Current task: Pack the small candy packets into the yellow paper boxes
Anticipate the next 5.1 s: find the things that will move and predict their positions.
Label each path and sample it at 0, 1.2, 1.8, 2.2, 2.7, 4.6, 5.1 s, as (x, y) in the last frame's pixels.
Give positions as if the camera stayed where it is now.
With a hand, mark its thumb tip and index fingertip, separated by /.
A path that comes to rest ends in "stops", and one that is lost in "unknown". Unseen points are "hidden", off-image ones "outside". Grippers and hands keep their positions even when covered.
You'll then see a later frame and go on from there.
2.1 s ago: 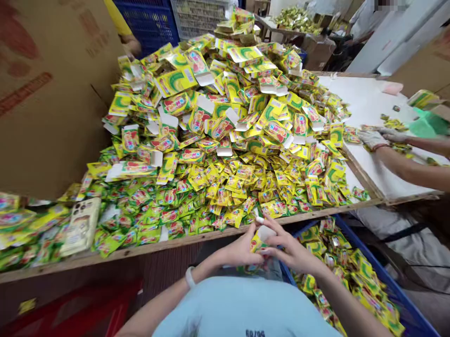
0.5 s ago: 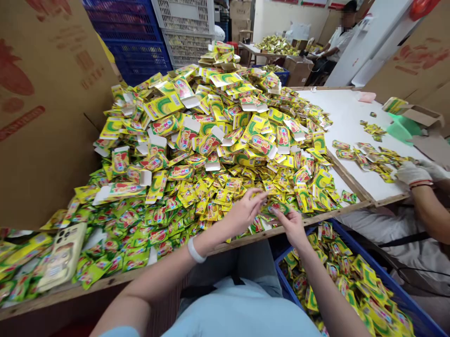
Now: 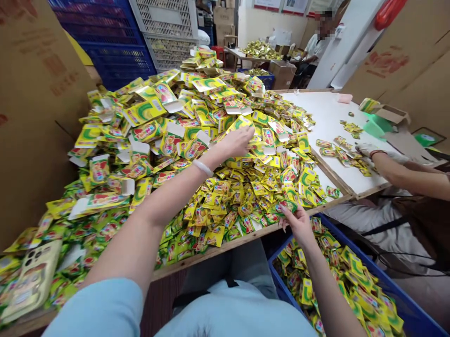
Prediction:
yellow paper box: (241, 126) (236, 230) (241, 233) (246, 235) (253, 229) hidden hidden
bunch of small candy packets: (287, 208) (251, 218) (251, 230) hidden hidden hidden hidden
left hand: (250, 150)/(255, 141) (256, 241)/(250, 239) (257, 253)/(253, 245) (258, 255)/(259, 235) (255, 244)/(260, 220) (235, 231)/(232, 211) (216, 243)/(220, 235)
right hand: (281, 209)/(282, 208) (252, 222)/(250, 225) (258, 229)/(251, 232) (264, 247)/(252, 245) (252, 241)/(254, 250) unknown

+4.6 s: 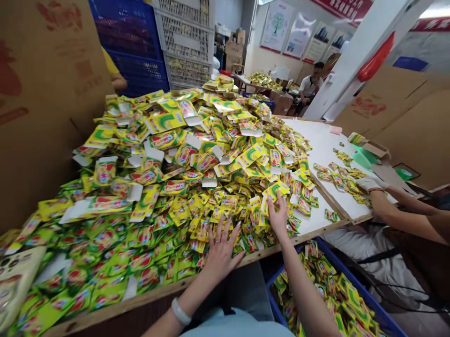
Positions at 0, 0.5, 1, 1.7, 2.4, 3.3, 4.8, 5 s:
bunch of small candy packets: hidden hidden hidden hidden (243, 247) (237, 248) (259, 254) (297, 249)
yellow paper box: hidden (257, 193) (265, 205) stops
left hand: (240, 247)/(240, 225) (222, 259)/(227, 250) (226, 267)/(225, 246) (215, 232)/(215, 239) (231, 251)/(232, 244) (238, 253)/(237, 260) (249, 258)/(251, 237) (269, 242)/(269, 227)

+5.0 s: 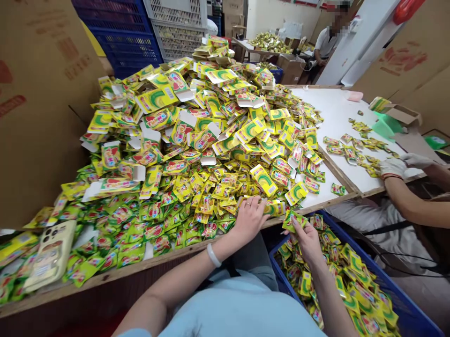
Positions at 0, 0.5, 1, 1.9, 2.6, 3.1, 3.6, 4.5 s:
yellow paper box: (273, 208) (263, 204) (237, 207) (229, 230) (306, 189) (328, 144) stops
bunch of small candy packets: (294, 221) (285, 219) (258, 218) (239, 220) hidden hidden hidden hidden
yellow paper box: (248, 204) (248, 204) (248, 204) (248, 204) (248, 204) (248, 204) (253, 211) (262, 221)
bunch of small candy packets: hidden hidden hidden hidden hidden (248, 217) (234, 222) (284, 225)
left hand: (267, 216)/(266, 202) (262, 206)/(261, 197) (252, 219)/(252, 209) (247, 250)/(243, 240) (244, 241)/(246, 221) (224, 219)/(228, 216) (231, 214)/(236, 219) (258, 227)/(264, 206)
right hand: (290, 221)/(289, 224) (286, 217)/(284, 218) (252, 224)/(247, 218) (244, 224)/(235, 223) (310, 199)/(313, 194) (251, 218)/(252, 219) (243, 219)/(243, 221) (285, 225)/(283, 227)

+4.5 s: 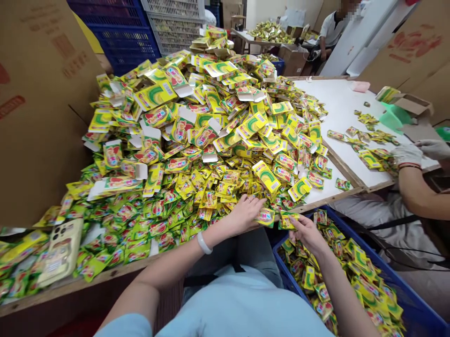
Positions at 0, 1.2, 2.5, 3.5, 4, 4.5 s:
yellow paper box: (265, 216) (239, 232) hidden hidden hidden hidden
bunch of small candy packets: (288, 220) (247, 223) hidden hidden hidden hidden
yellow paper box: (266, 176) (266, 176) (266, 176) (266, 176) (249, 183) (214, 193)
bunch of small candy packets: hidden hidden (269, 196) (291, 197) (268, 204) (251, 210)
left hand: (262, 222)/(267, 202) (254, 251)/(245, 209) (260, 216)/(258, 210) (265, 186)/(263, 186) (260, 182)/(258, 178) (224, 196)/(225, 191)
right hand: (289, 220)/(287, 222) (251, 232)/(244, 232) (272, 195)/(280, 197) (286, 202)/(286, 202) (266, 205)/(266, 200) (251, 216)/(252, 209)

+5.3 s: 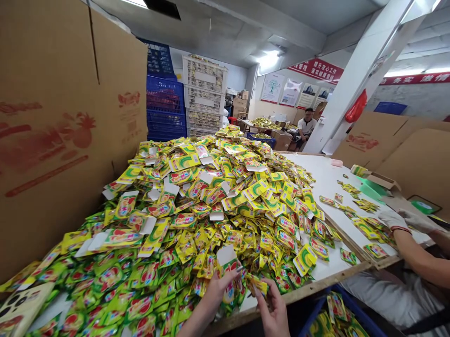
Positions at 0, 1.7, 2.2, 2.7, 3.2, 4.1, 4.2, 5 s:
yellow paper box: (229, 267) (232, 269) (219, 267) (228, 263) (238, 272) (240, 286) (246, 294) hidden
bunch of small candy packets: (257, 284) (256, 283) (266, 163) (248, 220) (241, 242) hidden hidden hidden
left hand: (241, 270)/(241, 264) (244, 272)/(244, 267) (229, 272)/(228, 266) (242, 273)/(239, 263) (251, 288)/(247, 282) (253, 309)/(253, 286) (256, 326)/(258, 277) (239, 305)/(244, 289)
right hand: (258, 291)/(256, 284) (256, 294)/(256, 283) (262, 162)/(269, 169) (245, 225)/(245, 222) (242, 248)/(241, 243) (250, 286)/(246, 295) (252, 308)/(243, 315) (265, 266)/(272, 264)

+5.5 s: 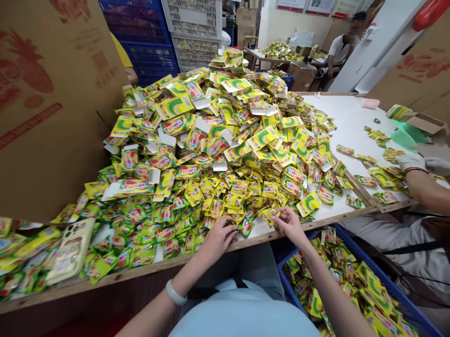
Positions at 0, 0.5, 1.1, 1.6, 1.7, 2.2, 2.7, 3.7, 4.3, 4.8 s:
yellow paper box: (238, 151) (238, 151) (238, 151) (239, 199) (239, 203) (225, 207) (237, 223) (245, 238) hidden hidden
bunch of small candy packets: (270, 215) (248, 209) (261, 219) (260, 212) (249, 215) (259, 206) (241, 216) hidden hidden hidden
small yellow candy packet: hidden hidden hidden hidden hidden hidden hidden hidden (288, 181) (260, 200)
left hand: (235, 231)/(240, 231) (241, 209)/(240, 208) (231, 198)/(235, 187) (219, 191)/(224, 192) (221, 200)/(226, 198) (237, 211)/(236, 206) (253, 235)/(249, 225) (254, 259)/(253, 235) (216, 197)/(219, 194) (241, 230)/(240, 233)
right hand: (272, 215)/(278, 213) (251, 217)/(258, 218) (256, 222)/(256, 219) (256, 218)/(255, 212) (248, 218)/(246, 213) (254, 216)/(253, 209) (243, 220)/(237, 219) (255, 241)/(252, 247) (280, 180)/(285, 173) (264, 198)/(267, 197)

